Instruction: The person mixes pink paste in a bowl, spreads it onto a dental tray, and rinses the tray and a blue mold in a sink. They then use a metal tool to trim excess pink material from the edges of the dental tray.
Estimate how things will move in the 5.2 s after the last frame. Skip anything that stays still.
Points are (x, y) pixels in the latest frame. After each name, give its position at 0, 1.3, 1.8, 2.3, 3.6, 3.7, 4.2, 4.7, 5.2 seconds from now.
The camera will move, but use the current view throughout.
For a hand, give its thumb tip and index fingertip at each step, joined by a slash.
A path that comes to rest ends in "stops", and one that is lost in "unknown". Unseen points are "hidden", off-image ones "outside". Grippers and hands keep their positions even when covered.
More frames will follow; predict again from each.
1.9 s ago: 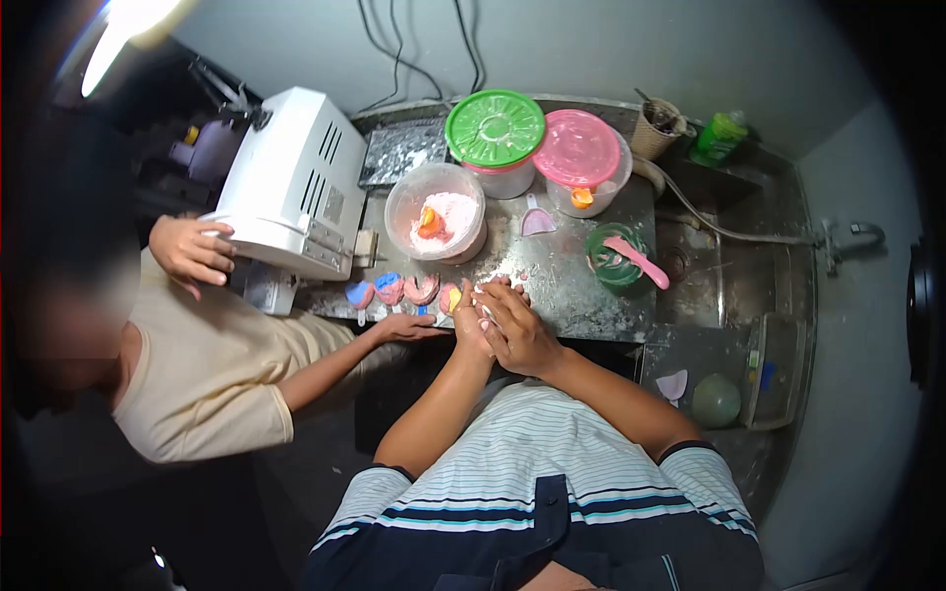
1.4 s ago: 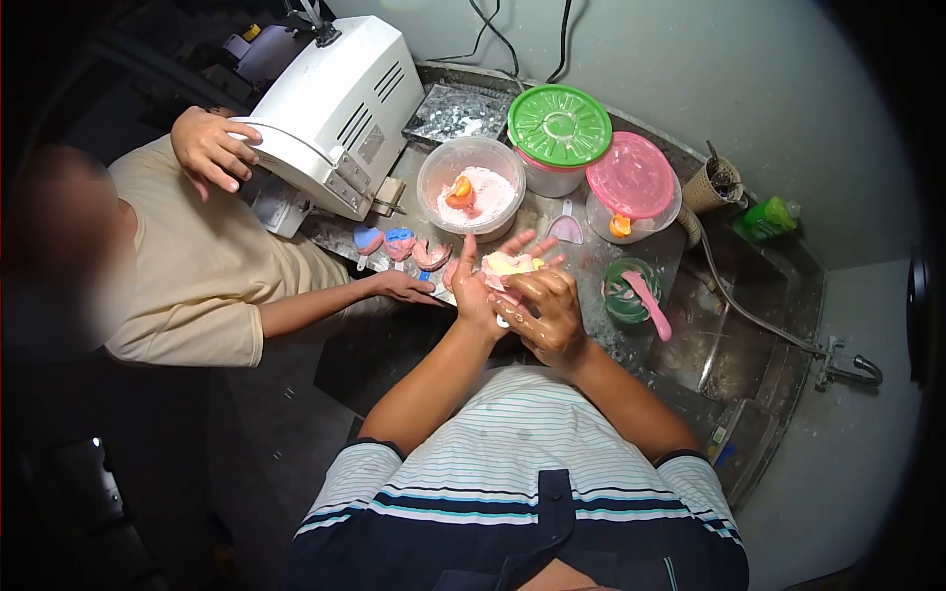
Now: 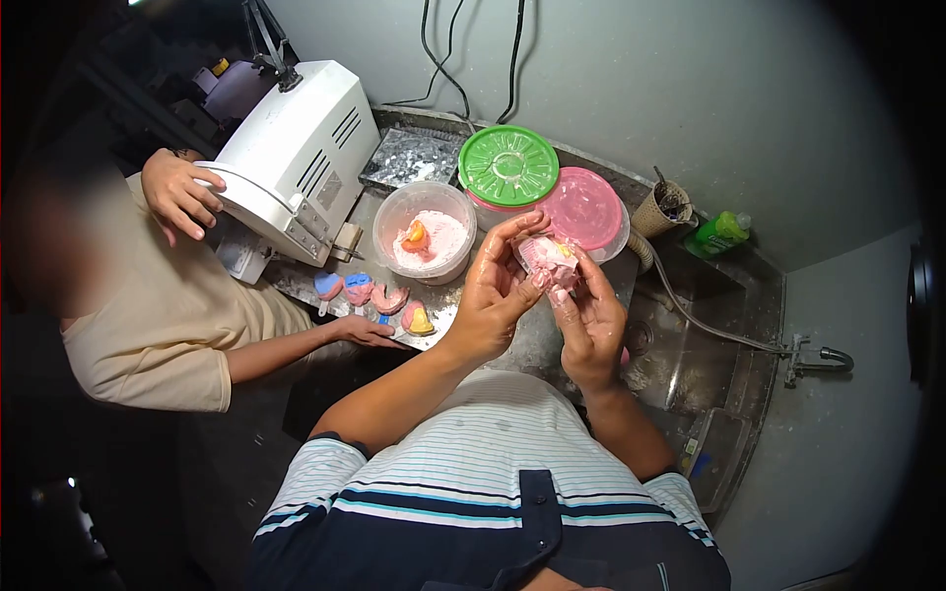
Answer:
pink and yellow dental impression tray: (548, 260) (577, 311) (564, 306) (526, 290) (469, 328) (468, 337) (467, 374) (483, 361) (468, 350)
left hand: (548, 281)/(534, 218) (540, 324)/(544, 275) (535, 321)/(540, 279) (521, 311)/(516, 275) (431, 356)/(427, 324) (400, 343)/(419, 318) (444, 366)/(460, 370) (443, 343)/(476, 351) (432, 326)/(450, 333)
right hand: (561, 292)/(569, 247) (586, 338)/(589, 286) (593, 344)/(589, 285) (559, 319)/(558, 267) (471, 369)/(469, 323) (469, 377)/(469, 334) (476, 404)/(475, 370) (459, 381)/(487, 343) (456, 370)/(463, 327)

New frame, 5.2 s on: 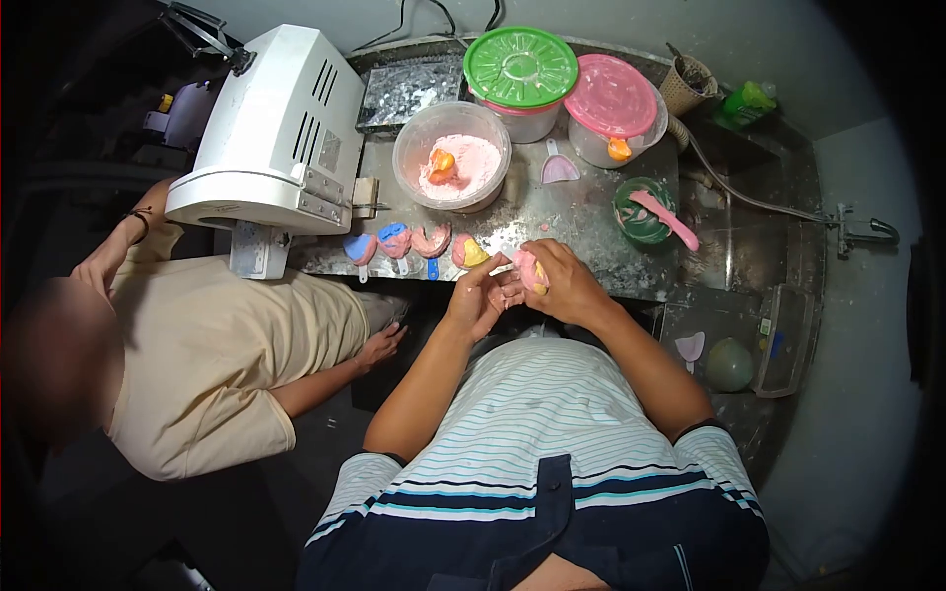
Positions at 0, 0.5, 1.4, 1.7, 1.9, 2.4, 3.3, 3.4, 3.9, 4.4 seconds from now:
pink and yellow dental impression tray: (531, 270) (527, 245) (519, 242) stops
green mixing bowl: (643, 211) (643, 211) (643, 211) (643, 211) (643, 211) (643, 211) (643, 211) (643, 211) (650, 207) (706, 202)
pink spatula: (665, 219) (665, 219) (665, 219) (665, 219) (665, 219) (665, 219) (665, 219) (665, 219) (672, 225) (740, 232)
left hand: (493, 256)/(513, 258) (457, 284)/(468, 287) (616, 222)/(599, 221) (612, 208)/(606, 205) (598, 199)/(587, 200) (775, 223)/(758, 238) (753, 212)/(745, 213) (708, 204)/(703, 204) (657, 209)/(654, 196) (710, 187)/(696, 184)
right hand: (531, 295)/(526, 248) (535, 276)/(532, 239) (821, 191)/(820, 208) (821, 210)/(814, 211) (808, 234)/(808, 228) (830, 245)/(836, 246) (740, 194)/(722, 199) (744, 202)/(727, 204) (741, 199)/(736, 198) (736, 212)/(735, 206)

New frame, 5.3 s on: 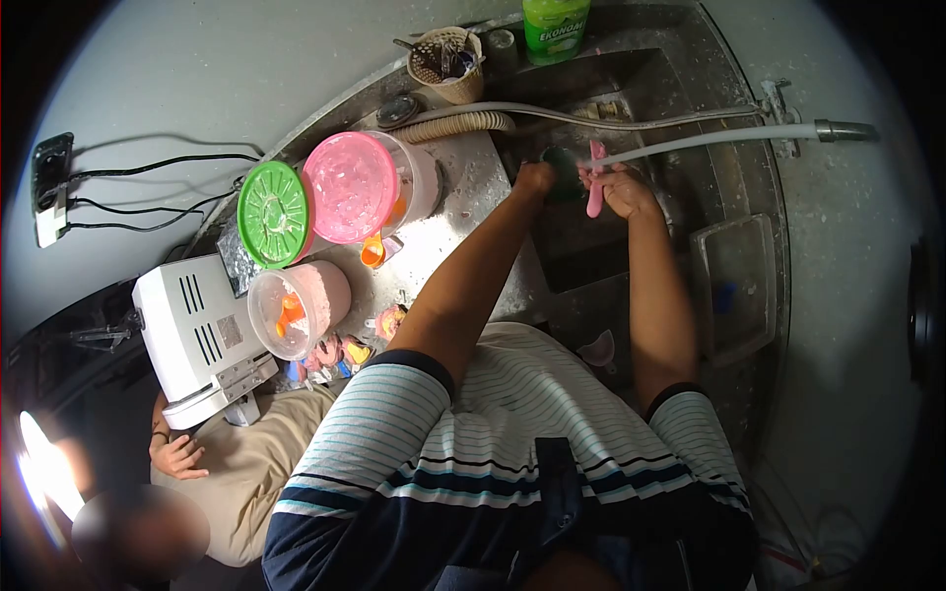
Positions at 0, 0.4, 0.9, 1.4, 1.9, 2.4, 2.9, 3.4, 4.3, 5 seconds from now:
green mixing bowl: (559, 174) (563, 178) (580, 156) (577, 164) (587, 152) (595, 154) (599, 153) (599, 156) (586, 162) (577, 174)
pink spatula: (596, 180) (609, 188) (615, 156) (600, 182) (606, 171) (587, 200) (619, 202) hidden hidden (592, 162)
left hand: (554, 201)/(548, 175) (565, 161)/(558, 161) (579, 146)/(580, 135) (581, 137)/(582, 129) (579, 158)/(580, 138) (593, 150)/(595, 135) (594, 153)/(594, 137) (591, 157)/(597, 137) (581, 154)/(584, 145) (573, 134)/(585, 156)
right hand: (592, 166)/(588, 154) (589, 170)/(591, 174) (621, 164)/(624, 154) (592, 180)/(589, 175) (599, 170)/(596, 169) (579, 190)/(573, 203) (597, 173)/(592, 190) (595, 185)/(598, 190) (590, 179)/(586, 185) (583, 175)/(592, 170)

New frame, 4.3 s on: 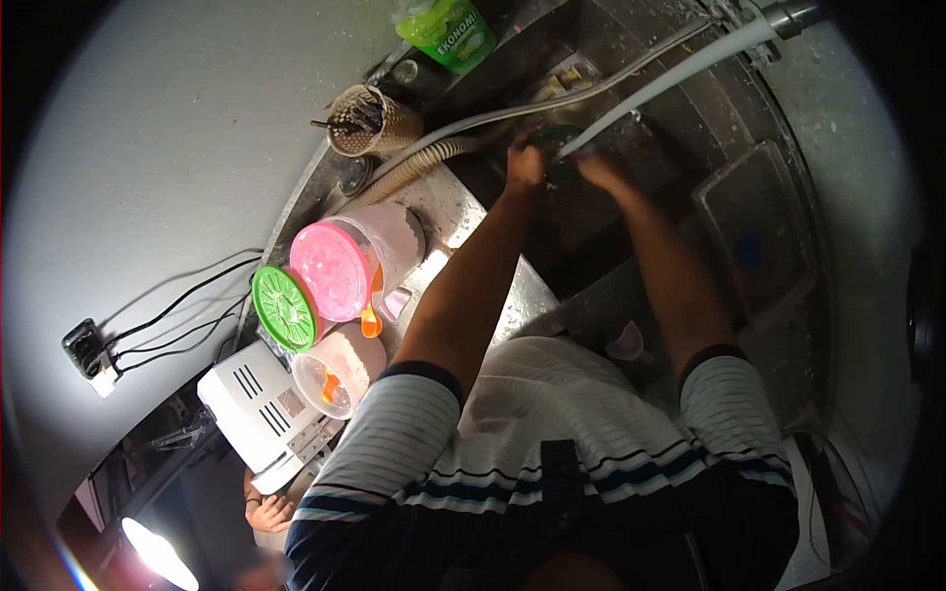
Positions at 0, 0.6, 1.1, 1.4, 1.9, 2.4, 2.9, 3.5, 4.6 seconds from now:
green mixing bowl: (556, 151) (551, 166) (560, 180) (560, 172) (553, 154) (547, 172) (546, 165) (472, 169) (474, 237)
pink spatula: hidden (559, 150) (565, 135) (576, 125) (551, 160) (552, 198) (614, 140) (699, 64) (489, 246)
left hand: (548, 144)/(549, 131) (532, 126)/(556, 141) (539, 163)/(532, 176) (537, 162)/(536, 162) (542, 141)/(559, 147) (539, 145)/(548, 152) (545, 144)/(555, 147) (493, 184)/(448, 147) (408, 365)/(404, 346)
right hand: (571, 164)/(570, 170) (558, 166)/(568, 154) (553, 154)/(559, 163) (560, 138)/(566, 152) (538, 173)/(532, 177) (577, 204)/(564, 203) (553, 166)/(548, 158) (691, 74)/(695, 65) (499, 203)/(510, 182)

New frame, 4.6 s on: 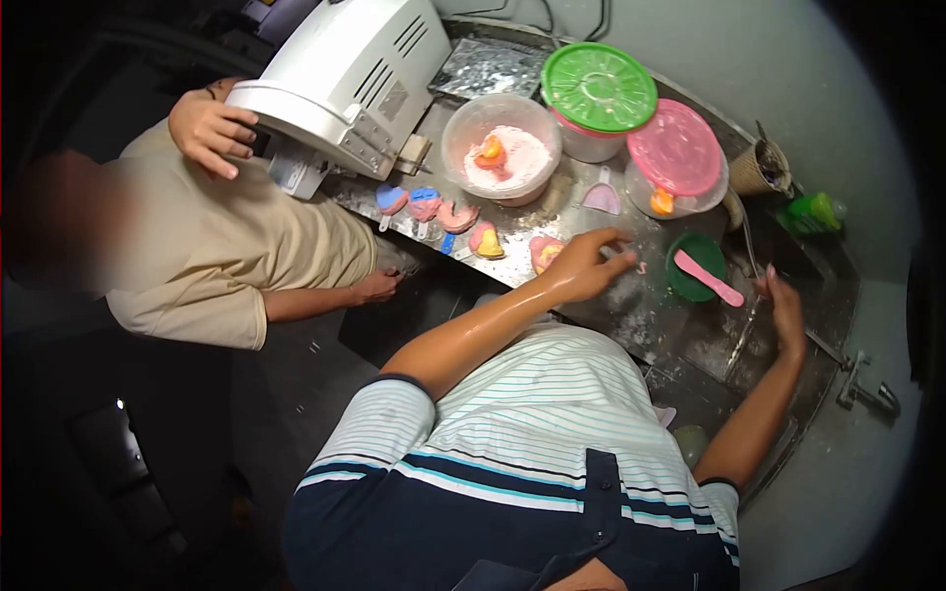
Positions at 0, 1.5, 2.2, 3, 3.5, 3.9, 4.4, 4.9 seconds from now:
blue and pink dental tray with white handle: (390, 199) (498, 235) (701, 274) (712, 270) (692, 271) (675, 260) (673, 226) (675, 209)
left hand: (627, 254)/(622, 239) (466, 223)/(468, 209) (701, 228)/(709, 248) (711, 244)/(721, 255) (667, 247)/(684, 259) (658, 238)/(673, 245) (652, 196)/(681, 196) (626, 166)/(675, 157)
right hand: (762, 288)/(765, 288) (782, 194)/(792, 192) (846, 369)/(862, 388) (782, 319)/(798, 299) (721, 297)/(729, 280) (740, 308)/(749, 297) (786, 187)/(795, 181) (816, 193)/(816, 196)

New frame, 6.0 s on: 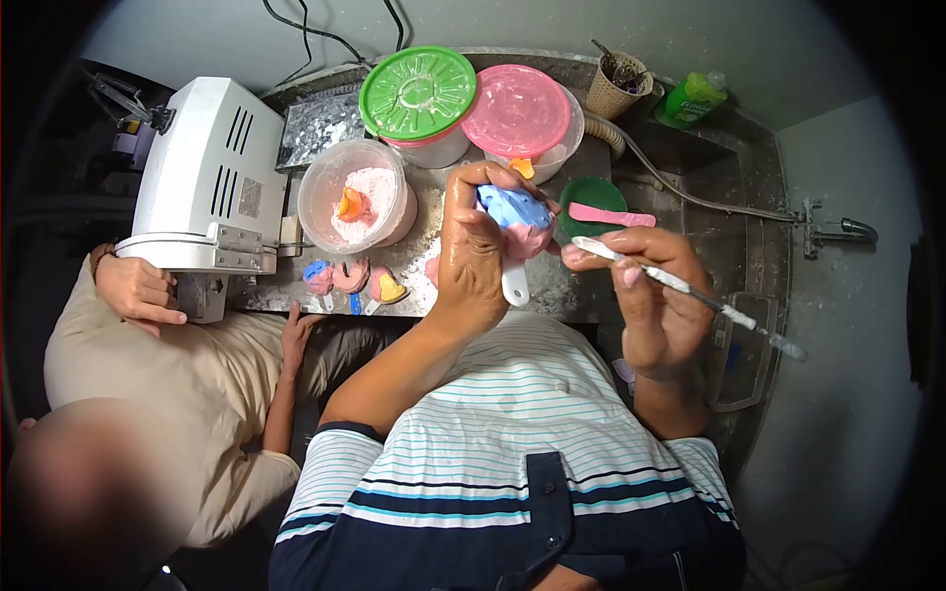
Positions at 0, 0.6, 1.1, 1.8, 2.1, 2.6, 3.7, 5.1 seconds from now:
blue and pink dental tray with white handle: (514, 220) (502, 227) (499, 222) (502, 224) (500, 225) (503, 226) (503, 240) (509, 247)
metal trimming tool: (689, 293) (639, 318) (634, 304) (638, 293) (638, 292) (634, 286) (627, 303) (625, 284)
left hand: (459, 218)/(518, 181) (499, 234)/(500, 191) (463, 203)/(498, 190) (422, 182)/(494, 183) (422, 180)/(492, 185) (436, 181)/(495, 191) (456, 188)/(510, 205) (475, 198)/(514, 213)
right hand: (623, 262)/(605, 238) (561, 267)/(548, 249) (560, 265)/(550, 247) (564, 259)/(557, 240) (568, 256)/(559, 239) (564, 254)/(557, 235) (567, 267)/(556, 252) (554, 272)/(554, 248)

